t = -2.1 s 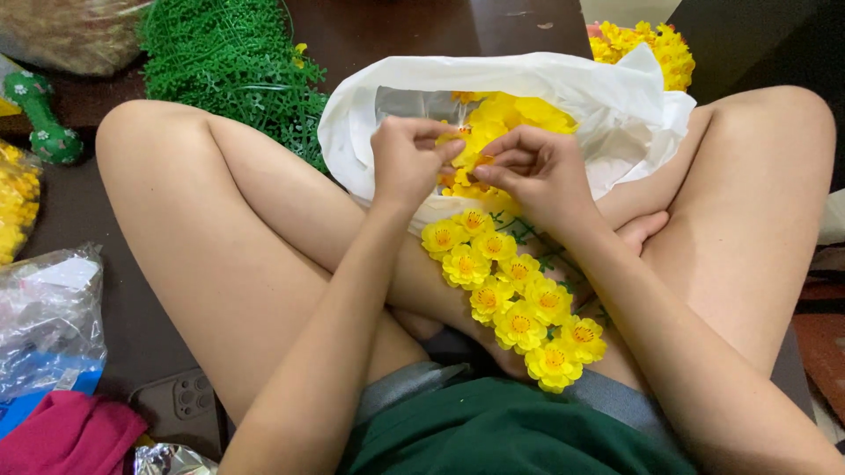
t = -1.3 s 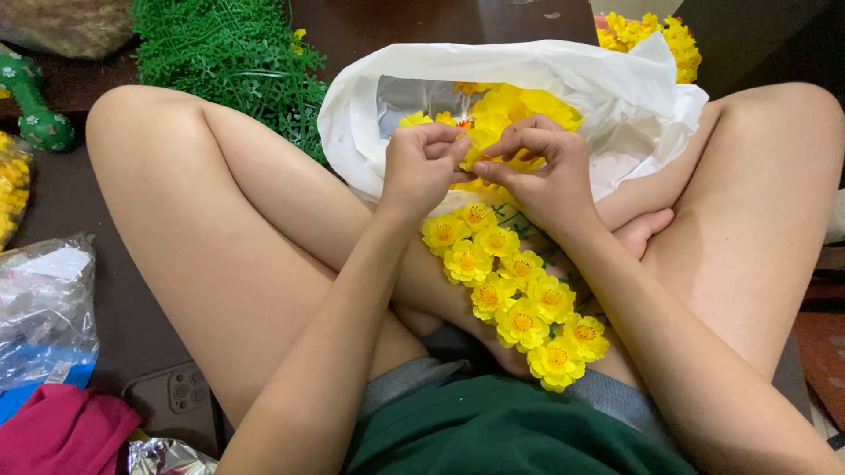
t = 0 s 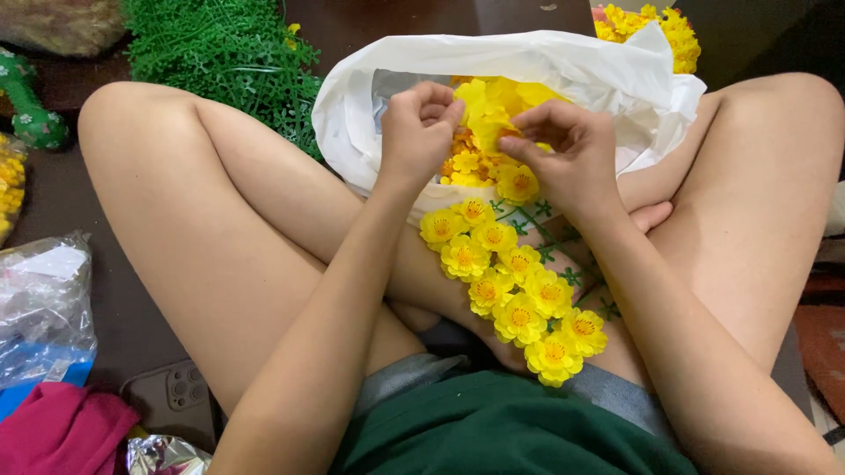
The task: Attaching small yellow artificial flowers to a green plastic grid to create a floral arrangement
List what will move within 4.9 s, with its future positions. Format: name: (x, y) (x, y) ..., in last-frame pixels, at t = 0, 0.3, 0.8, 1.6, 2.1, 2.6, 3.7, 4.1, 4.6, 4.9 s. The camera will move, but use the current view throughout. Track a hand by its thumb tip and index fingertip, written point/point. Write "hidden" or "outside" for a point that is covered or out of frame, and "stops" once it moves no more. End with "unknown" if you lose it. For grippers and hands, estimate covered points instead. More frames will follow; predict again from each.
yellow artificial flower: (504, 135) (491, 142) (497, 135) (522, 153) (512, 195) (510, 184) (507, 188) (507, 184) (503, 180) (502, 179)
left hand: (462, 103)/(460, 104) (480, 119)/(478, 120) (482, 125)/(486, 124) (504, 195)/(481, 217) (492, 178)/(499, 169) (492, 174)/(500, 170) (492, 169)/(502, 173) (500, 167)/(506, 162) (487, 173)/(495, 166) (483, 172)/(491, 165)
right hand: (497, 142)/(511, 128) (493, 147)/(504, 130) (496, 140)/(509, 129) (511, 173)/(528, 138) (509, 197)/(524, 191) (506, 189)/(523, 181) (508, 191)/(522, 186) (505, 185)/(521, 181) (507, 182)/(519, 179) (500, 178)/(511, 176)

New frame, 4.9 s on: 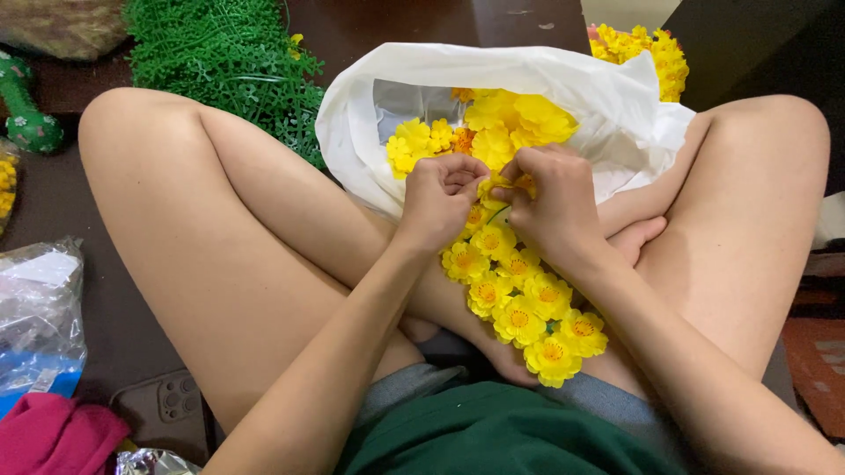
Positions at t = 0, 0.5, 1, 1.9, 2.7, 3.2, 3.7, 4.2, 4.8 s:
yellow artificial flower: hidden hidden hidden hidden hidden (412, 120) (438, 132) (459, 143) (468, 149)
left hand: (480, 181)/(488, 175) (480, 177)/(486, 175) (483, 177)/(490, 175) (403, 126)/(415, 120) (384, 136)/(388, 134) (407, 114)/(408, 117) (425, 113)/(429, 129) (457, 146)/(439, 112) (468, 151)/(457, 128)
right hand: (497, 187)/(508, 185) (499, 188)/(507, 189) (499, 185)/(508, 189) (472, 148)/(456, 155) (486, 145)/(485, 131) (478, 161)/(474, 149) (477, 150)/(478, 129) (476, 151)/(480, 139) (477, 151)/(481, 147)

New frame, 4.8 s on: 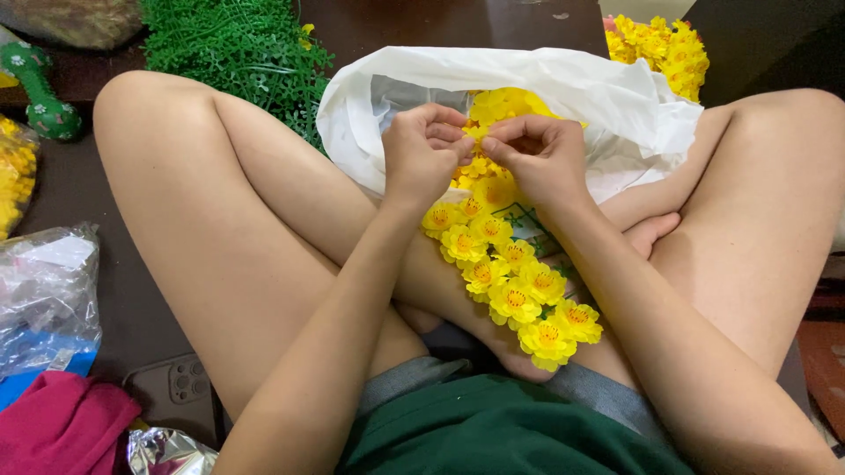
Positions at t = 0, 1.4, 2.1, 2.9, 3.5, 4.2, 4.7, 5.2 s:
yellow artificial flower: (475, 140) (508, 113) (478, 122) (248, 195) (69, 230) (38, 222) (121, 198) (24, 221)
left hand: (474, 142)/(465, 119) (411, 138)/(423, 135) (470, 116)/(464, 107) (245, 183)/(259, 156) (73, 218)/(92, 185) (43, 209)/(71, 177) (115, 191)/(147, 165) (17, 211)/(52, 181)
right hand: (484, 143)/(488, 138) (508, 97)/(503, 95) (460, 159)/(471, 104) (257, 211)/(241, 203) (67, 246)/(45, 246) (39, 240)/(13, 228) (118, 220)/(112, 205) (18, 245)/(6, 232)

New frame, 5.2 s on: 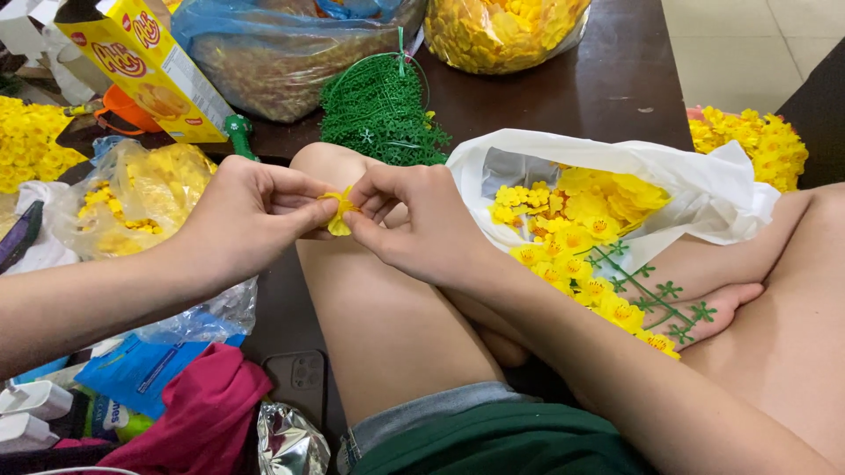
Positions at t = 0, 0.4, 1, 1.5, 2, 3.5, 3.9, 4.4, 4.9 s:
yellow artificial flower: (339, 210) (359, 213) (347, 211) (370, 199) (345, 196) (346, 189) (376, 189) (412, 190) (486, 209)
left hand: (327, 206)/(339, 194) (349, 209)/(358, 193) (334, 207)/(346, 195) (363, 194)/(372, 180) (339, 189)/(348, 178) (337, 178)/(356, 167) (364, 177)/(384, 167) (404, 188)/(415, 174) (465, 215)/(458, 184)
right hand: (351, 217)/(348, 211) (368, 220)/(367, 216) (357, 218)/(353, 209) (378, 205)/(379, 199) (356, 201)/(354, 197) (355, 187)/(354, 185) (388, 185)/(387, 183) (422, 187)/(430, 195) (476, 207)/(475, 194)

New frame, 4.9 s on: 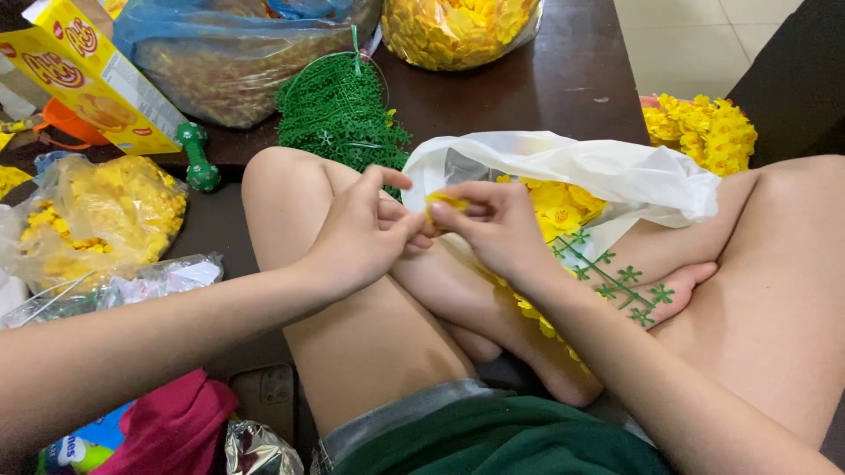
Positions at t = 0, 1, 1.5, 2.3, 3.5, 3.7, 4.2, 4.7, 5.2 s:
yellow artificial flower: (442, 210) (601, 151) (576, 174) (533, 186) (600, 185) (649, 191) (605, 215) (585, 226) (579, 224)
yellow petal layer: hidden hidden (519, 158) (531, 179) hidden hidden hidden hidden hidden
left hand: (420, 217)/(413, 186) (526, 185)/(534, 176) (517, 151)/(517, 149) (525, 172)/(524, 173) (541, 195)/(541, 194) (573, 226)/(574, 231) (581, 230)/(583, 226) (565, 221)/(576, 218) (563, 219)/(571, 215)
right hand: (431, 209)/(430, 195) (608, 150)/(590, 144) (564, 172)/(567, 161) (536, 197)/(538, 182) (597, 186)/(606, 176) (650, 196)/(654, 189) (596, 220)/(607, 208) (583, 227)/(594, 217) (582, 222)/(588, 217)

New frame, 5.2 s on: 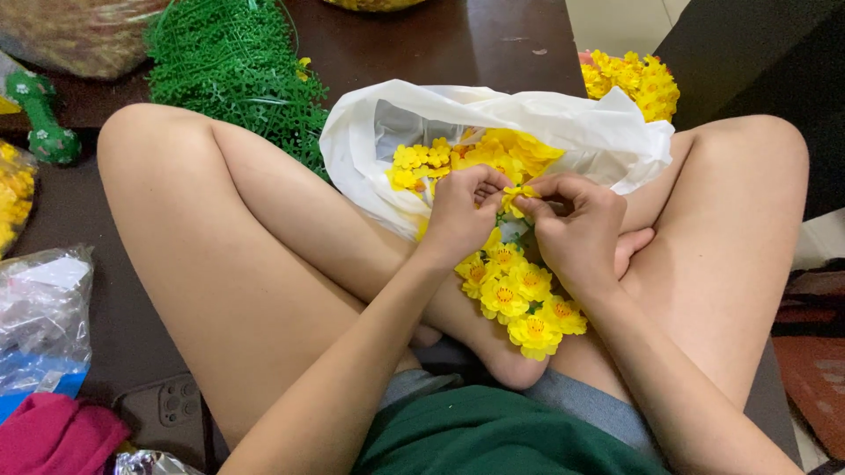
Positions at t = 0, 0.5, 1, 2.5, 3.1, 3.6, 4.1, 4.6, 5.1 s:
small yellow flower piece: hidden hidden hidden (448, 138) (477, 143) (487, 151) (490, 154) (533, 140) (491, 159)
left hand: (499, 193)/(508, 188) (484, 167)/(490, 167) (400, 160)/(399, 138) (441, 135)/(451, 120) (476, 140)/(466, 131) (480, 149)/(485, 142) (483, 150)/(494, 145) (494, 171)/(480, 153) (500, 174)/(478, 140)
right hand: (521, 198)/(527, 191) (519, 200)/(535, 184) (481, 137)/(466, 137) (482, 168)/(480, 153) (486, 154)/(495, 146) (493, 153)/(500, 148) (490, 149)/(505, 132) (540, 126)/(542, 123) (484, 160)/(513, 126)

